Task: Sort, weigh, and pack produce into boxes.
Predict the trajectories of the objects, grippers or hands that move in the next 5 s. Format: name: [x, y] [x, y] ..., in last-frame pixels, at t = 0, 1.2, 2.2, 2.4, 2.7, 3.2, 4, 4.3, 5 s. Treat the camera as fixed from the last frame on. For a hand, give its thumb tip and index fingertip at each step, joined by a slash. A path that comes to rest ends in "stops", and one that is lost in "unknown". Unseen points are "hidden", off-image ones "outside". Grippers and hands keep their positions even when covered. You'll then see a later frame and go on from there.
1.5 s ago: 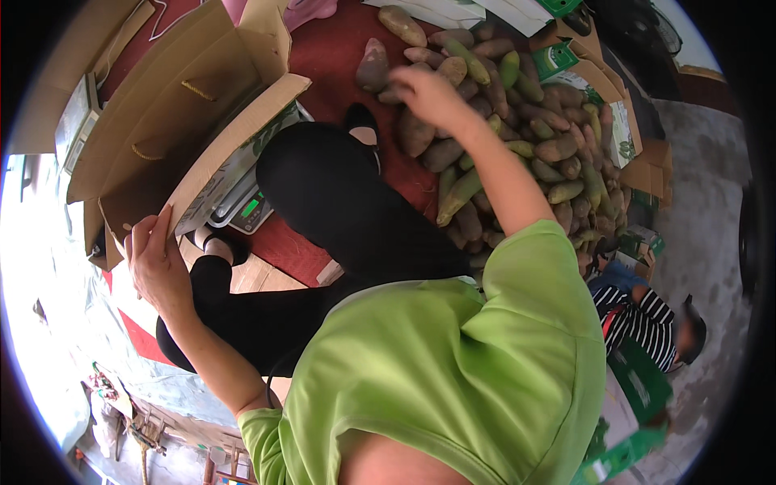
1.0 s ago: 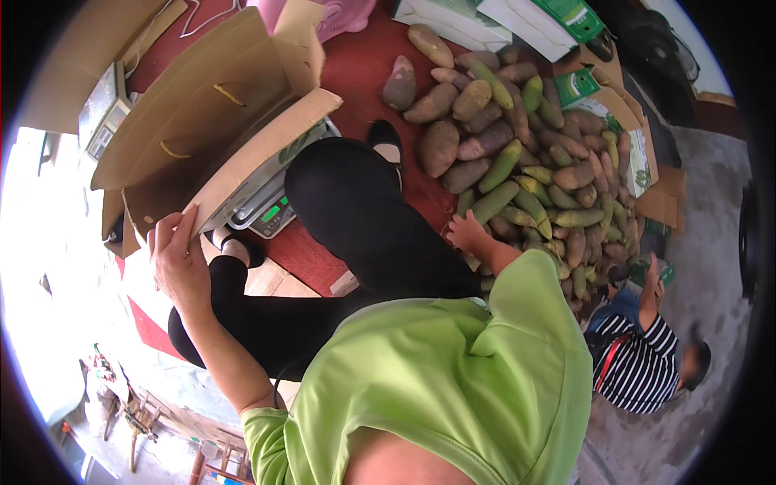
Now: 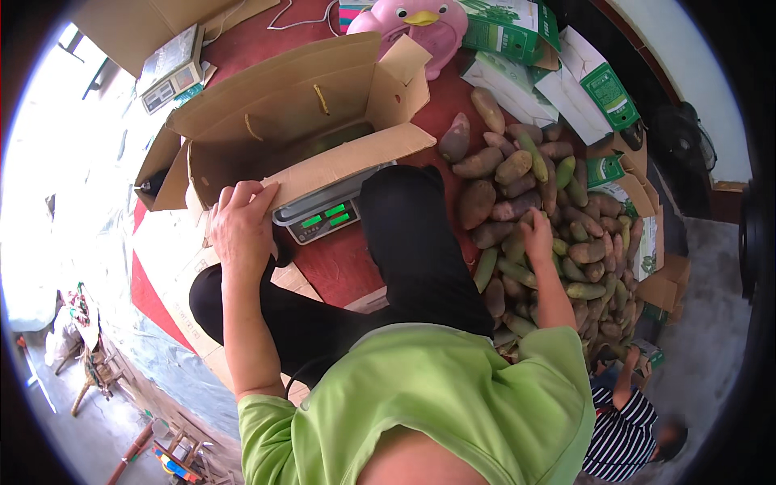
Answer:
green radish: [517, 242] hidden hidden hidden hidden [299, 141] stops
yellowish green radish: [530, 273] [530, 273] [530, 273] [530, 273] [530, 273] [520, 265] [537, 118] [358, 69] hidden
left hand: [266, 208]/[273, 188] [263, 204]/[271, 182] [252, 203]/[265, 177] [247, 205]/[260, 177] [247, 204]/[260, 178] [249, 216]/[263, 182] [262, 218]/[274, 188] [265, 215]/[276, 184] [255, 214]/[266, 183]
right hand: [523, 229]/[528, 210] [259, 171]/[254, 160] [484, 279]/[487, 277] [499, 281]/[498, 281] [527, 277]/[520, 283] [529, 264]/[529, 275] [544, 132]/[565, 110] [359, 72]/[381, 43] [481, 205]/[484, 199]

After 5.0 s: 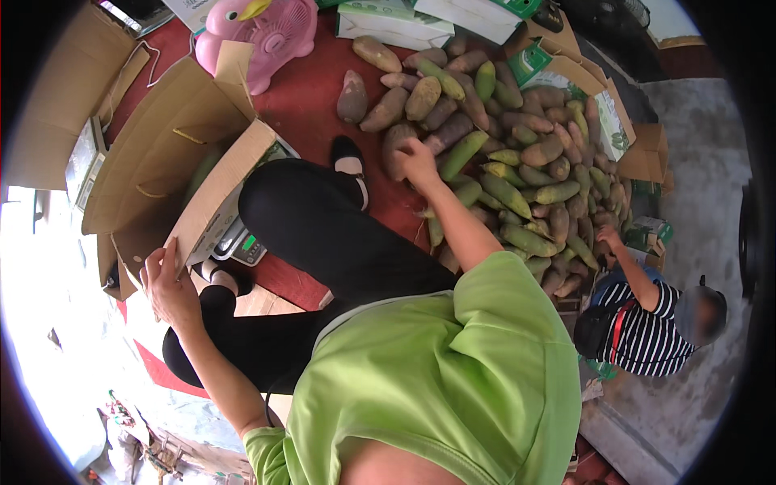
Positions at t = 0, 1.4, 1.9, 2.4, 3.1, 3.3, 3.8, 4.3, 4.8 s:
thick yellowish green radish: [464, 195] [442, 145] [219, 62] [201, 172] hidden hidden hidden hidden hidden
smooth bright green radish: [462, 154] [462, 154] [462, 154] [462, 154] [462, 154] [465, 151] [466, 151] [420, 93] [213, 142]
left hand: [178, 270]/[171, 240] [190, 271]/[183, 250] [190, 273]/[185, 253] [178, 274]/[174, 253] [175, 270]/[171, 246] stops
right hand: [397, 152]/[399, 145] [442, 156]/[447, 138] [271, 57]/[267, 4] [200, 145]/[193, 130] [443, 176]/[460, 176] [441, 169]/[449, 173] [444, 163]/[447, 169] [420, 139]/[419, 127] [212, 120]/[216, 117]

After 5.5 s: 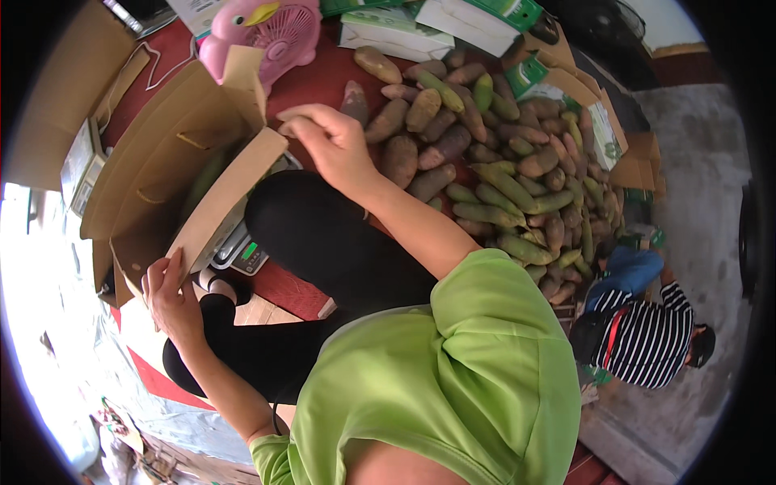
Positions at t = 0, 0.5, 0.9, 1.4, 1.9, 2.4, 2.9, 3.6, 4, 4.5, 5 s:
long pale green radish: [504, 186] [504, 186] [504, 186] [504, 186] [498, 183] [292, 55] [208, 180] stops
long slender green radish: hidden hidden hidden hidden hidden hidden [499, 178] [499, 178] [501, 178] [503, 182] [423, 129]
right hand: [292, 126]/[284, 122] [429, 214]/[429, 209] [508, 215]/[527, 215] [493, 199]/[507, 202] [458, 161]/[467, 143] [319, 36]/[322, 0] [272, 132]/[266, 113] [498, 193]/[507, 178] [510, 205]/[519, 188] [496, 203]/[506, 195] [444, 161]/[440, 144]

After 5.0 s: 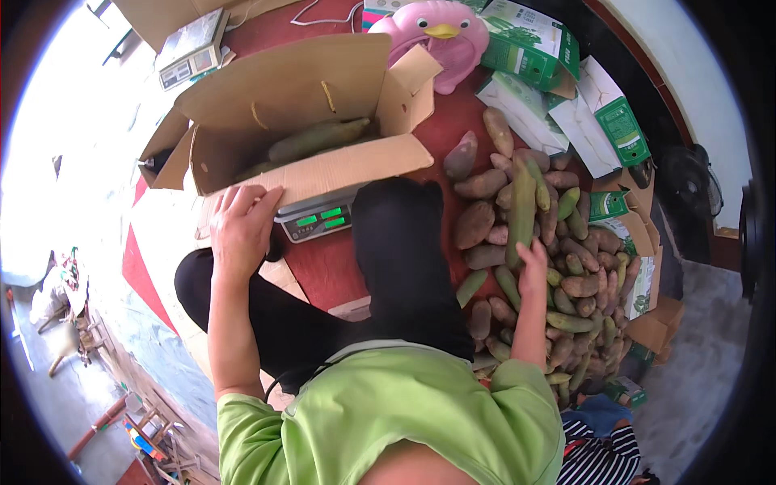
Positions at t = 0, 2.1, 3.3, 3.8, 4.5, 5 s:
long slender green radish: [523, 212] [296, 145] stops
left hand: [270, 206]/[278, 190] [250, 186]/[253, 173] [164, 178]/[169, 185] [170, 182]/[178, 176] [203, 161]/[209, 160] [206, 158]/[209, 159]
right hand: [519, 246]/[522, 230] [445, 299]/[448, 303] [454, 130]/[452, 124] [414, 84]/[410, 89] [414, 90]/[403, 94] [417, 81]/[407, 85]

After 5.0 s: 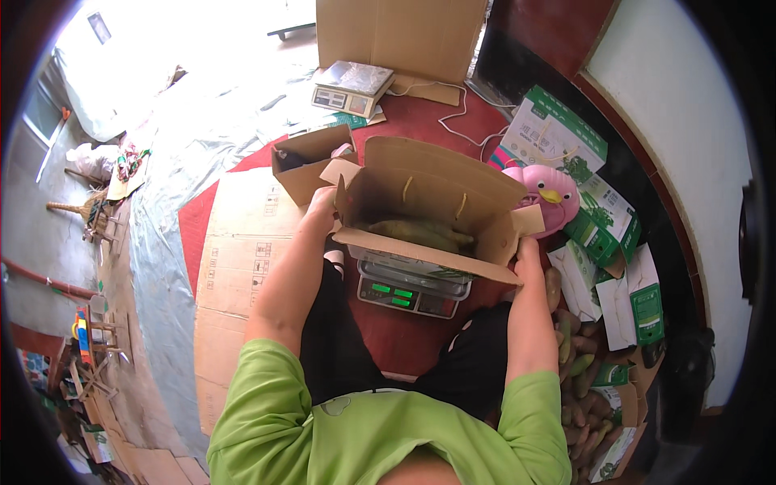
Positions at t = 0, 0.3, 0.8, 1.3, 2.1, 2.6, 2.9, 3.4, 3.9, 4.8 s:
open cardboard produce box with brown flaps: [424, 212] [404, 198] [234, 216] [205, 336] [252, 385] stops
green and white produce box with green flaps: [603, 224] [603, 224] [603, 224] [603, 224] [603, 224] [603, 224] [603, 224] [603, 224] [632, 211] [653, 211]
left hand: [347, 194]/[349, 195] [314, 179]/[319, 182] [182, 238]/[183, 225] [143, 317]/[149, 312] [156, 285]/[157, 279] [371, 198]/[380, 189] [439, 247]/[446, 241] [445, 261]/[451, 253] [445, 268]/[449, 262] [447, 273]/[453, 264]
right hand: [516, 228]/[507, 227] [506, 214]/[496, 210] [363, 185]/[348, 177] [262, 326]/[262, 311] [275, 269]/[270, 253] [527, 231]/[528, 221] [551, 272]/[556, 267] [584, 250]/[591, 254] [598, 234]/[598, 238] [625, 248]/[630, 251]

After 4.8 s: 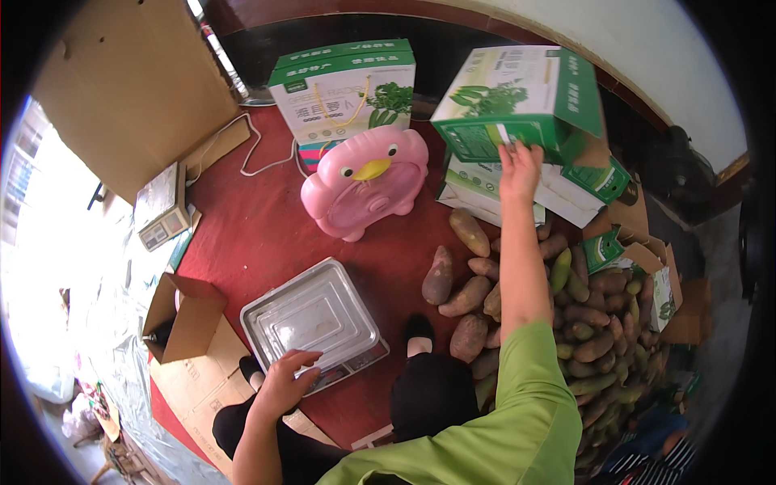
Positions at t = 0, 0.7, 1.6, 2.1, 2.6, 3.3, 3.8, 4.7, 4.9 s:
green and white produce box with green flaps: [519, 107] [278, 219] [231, 350] [263, 339] [272, 332] stops
short green radish: hidden hidden hidden hidden hidden [475, 386] [497, 397] [480, 388] [480, 388]
left hand: [319, 372]/[320, 354] [252, 370]/[240, 352] [244, 404]/[241, 399] [279, 403]/[281, 394] [250, 405]/[255, 391] [244, 404]/[253, 385] [250, 403]/[254, 385] [254, 407]/[258, 391] [256, 407]/[260, 391]
right hand: [520, 144]/[528, 139] [434, 294]/[438, 251] [371, 314]/[363, 301] [373, 298]/[359, 283] [375, 296]/[368, 277] [460, 399]/[458, 395] [462, 399]/[460, 393] [511, 385]/[520, 385] [517, 374]/[526, 377]

